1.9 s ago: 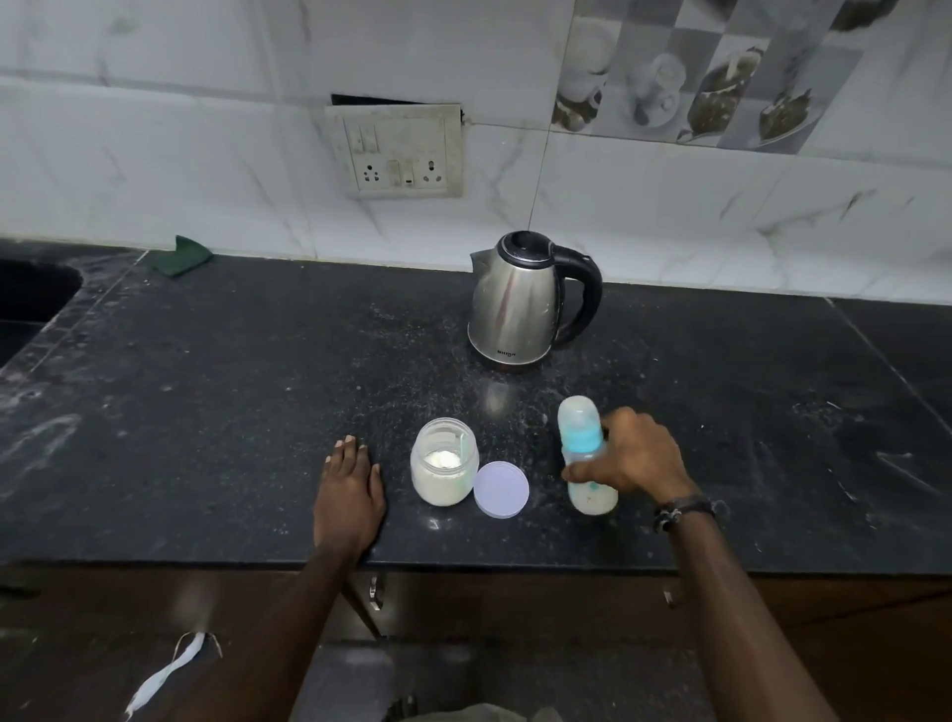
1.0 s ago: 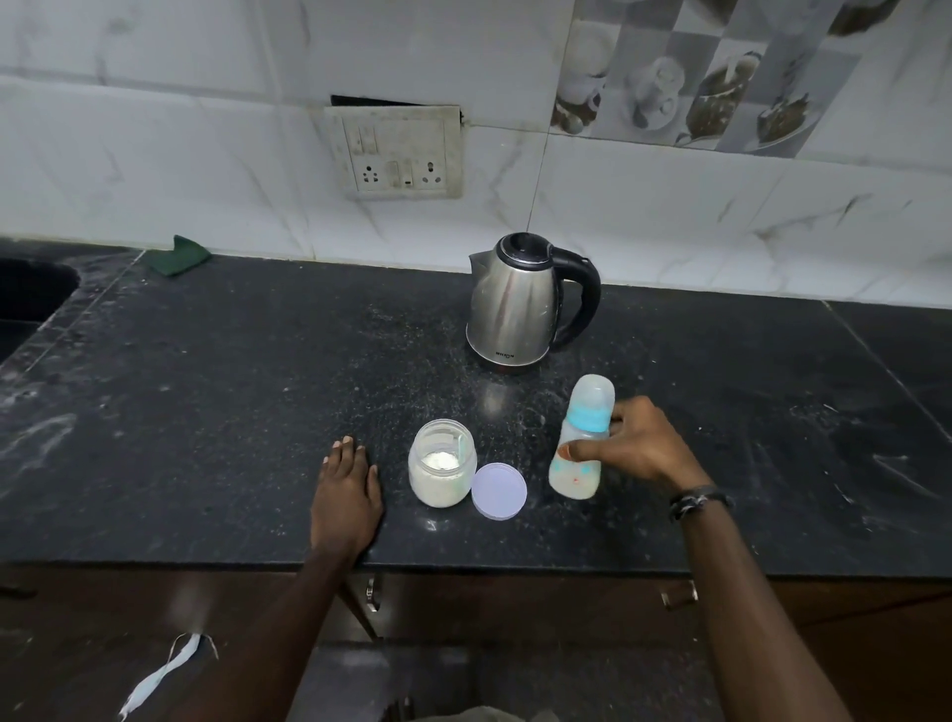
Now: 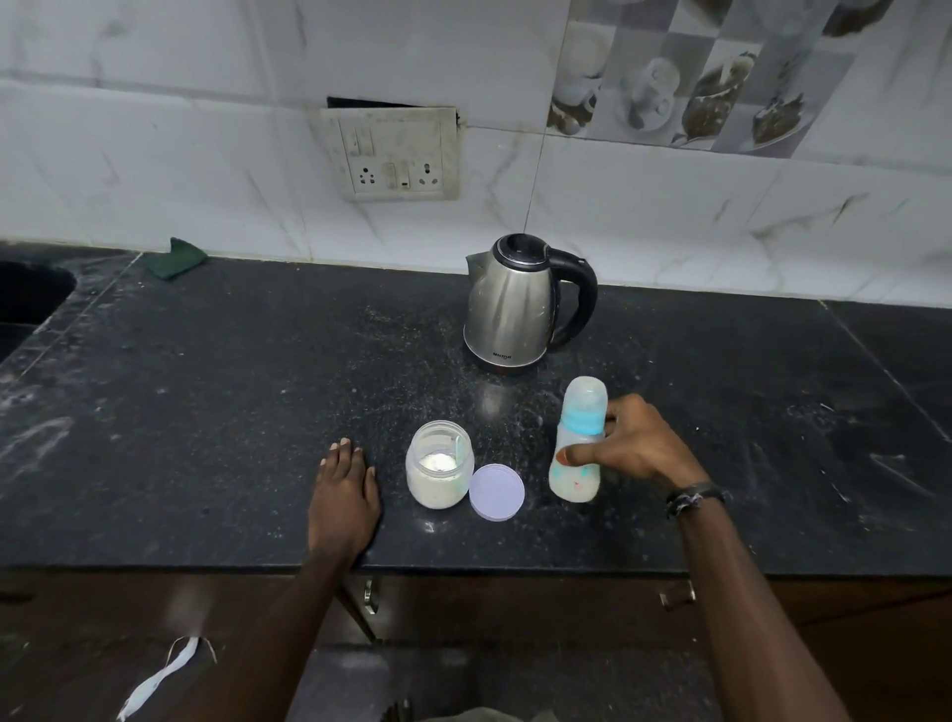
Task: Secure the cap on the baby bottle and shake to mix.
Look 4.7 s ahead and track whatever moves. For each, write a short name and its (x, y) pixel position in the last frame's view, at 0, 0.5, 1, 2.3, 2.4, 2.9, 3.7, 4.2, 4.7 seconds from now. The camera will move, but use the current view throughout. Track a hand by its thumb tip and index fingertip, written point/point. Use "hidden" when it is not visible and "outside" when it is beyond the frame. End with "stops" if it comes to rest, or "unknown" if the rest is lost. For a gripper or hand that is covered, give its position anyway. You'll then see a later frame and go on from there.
baby bottle with blue collar: (579, 439) (567, 436) (574, 434) (572, 454) (569, 438) (574, 446) (605, 416) (606, 401) (594, 411)
right hand: (563, 459)/(581, 431) (558, 469)/(569, 440) (559, 460)/(577, 435) (548, 468)/(581, 446) (550, 459)/(577, 441) (550, 457)/(586, 437) (586, 427)/(598, 416) (590, 397)/(596, 400) (574, 411)/(582, 409)

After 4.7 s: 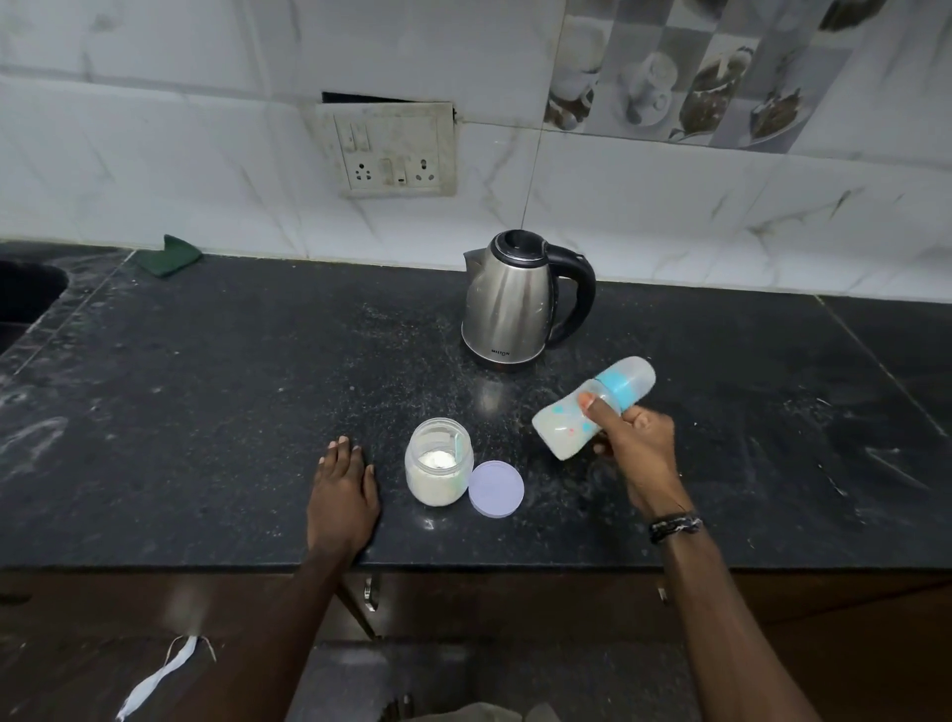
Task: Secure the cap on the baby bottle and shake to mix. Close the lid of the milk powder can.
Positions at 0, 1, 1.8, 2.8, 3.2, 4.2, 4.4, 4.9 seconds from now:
baby bottle with blue collar: (593, 408) (589, 411) (580, 444) (563, 382) (548, 350) (538, 368) stops
left hand: (365, 473)/(354, 458) (366, 473)/(355, 458) (365, 472)/(354, 458) (366, 474)/(355, 459) (367, 474)/(355, 459) (367, 465)/(358, 454) (387, 468)/(368, 438) (473, 513)/(397, 426)
right hand: (574, 408)/(581, 406) (575, 413)/(579, 416) (569, 458)/(572, 437) (544, 399)/(563, 372) (527, 367)/(555, 346) (530, 400)/(565, 393) (532, 421)/(556, 404) (478, 532)/(486, 468)

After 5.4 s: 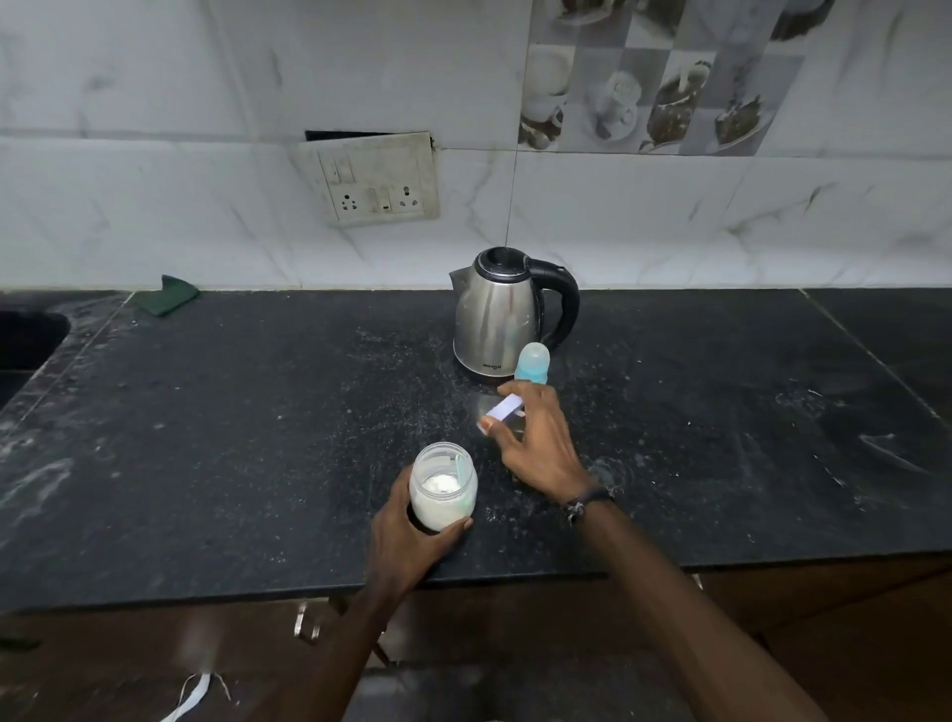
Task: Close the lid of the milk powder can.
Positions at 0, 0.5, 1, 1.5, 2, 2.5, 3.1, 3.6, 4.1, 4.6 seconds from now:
clear milk powder jar: (443, 488) (441, 498) (439, 501) (440, 499) (440, 504) (442, 500) (441, 504) (438, 505) (445, 475) (466, 406)
round lavender lid: (504, 408) (444, 463) (435, 469) (438, 466) (434, 469) (435, 467) (434, 470) (434, 470) (443, 447) (467, 381)
left hand: (472, 524)/(427, 463) (471, 526)/(422, 467) (470, 523)/(424, 471) (471, 525)/(424, 469) (471, 526)/(423, 471) (471, 524)/(424, 469) (469, 525)/(423, 472) (469, 524)/(424, 471) (467, 505)/(425, 448) (479, 430)/(443, 395)
right hand: (484, 422)/(497, 394) (443, 493)/(434, 441) (422, 496)/(433, 444) (450, 458)/(462, 454) (426, 495)/(433, 445) (419, 479)/(442, 437) (422, 499)/(416, 447) (416, 496)/(438, 449) (502, 485)/(502, 472) (500, 480)/(507, 458)

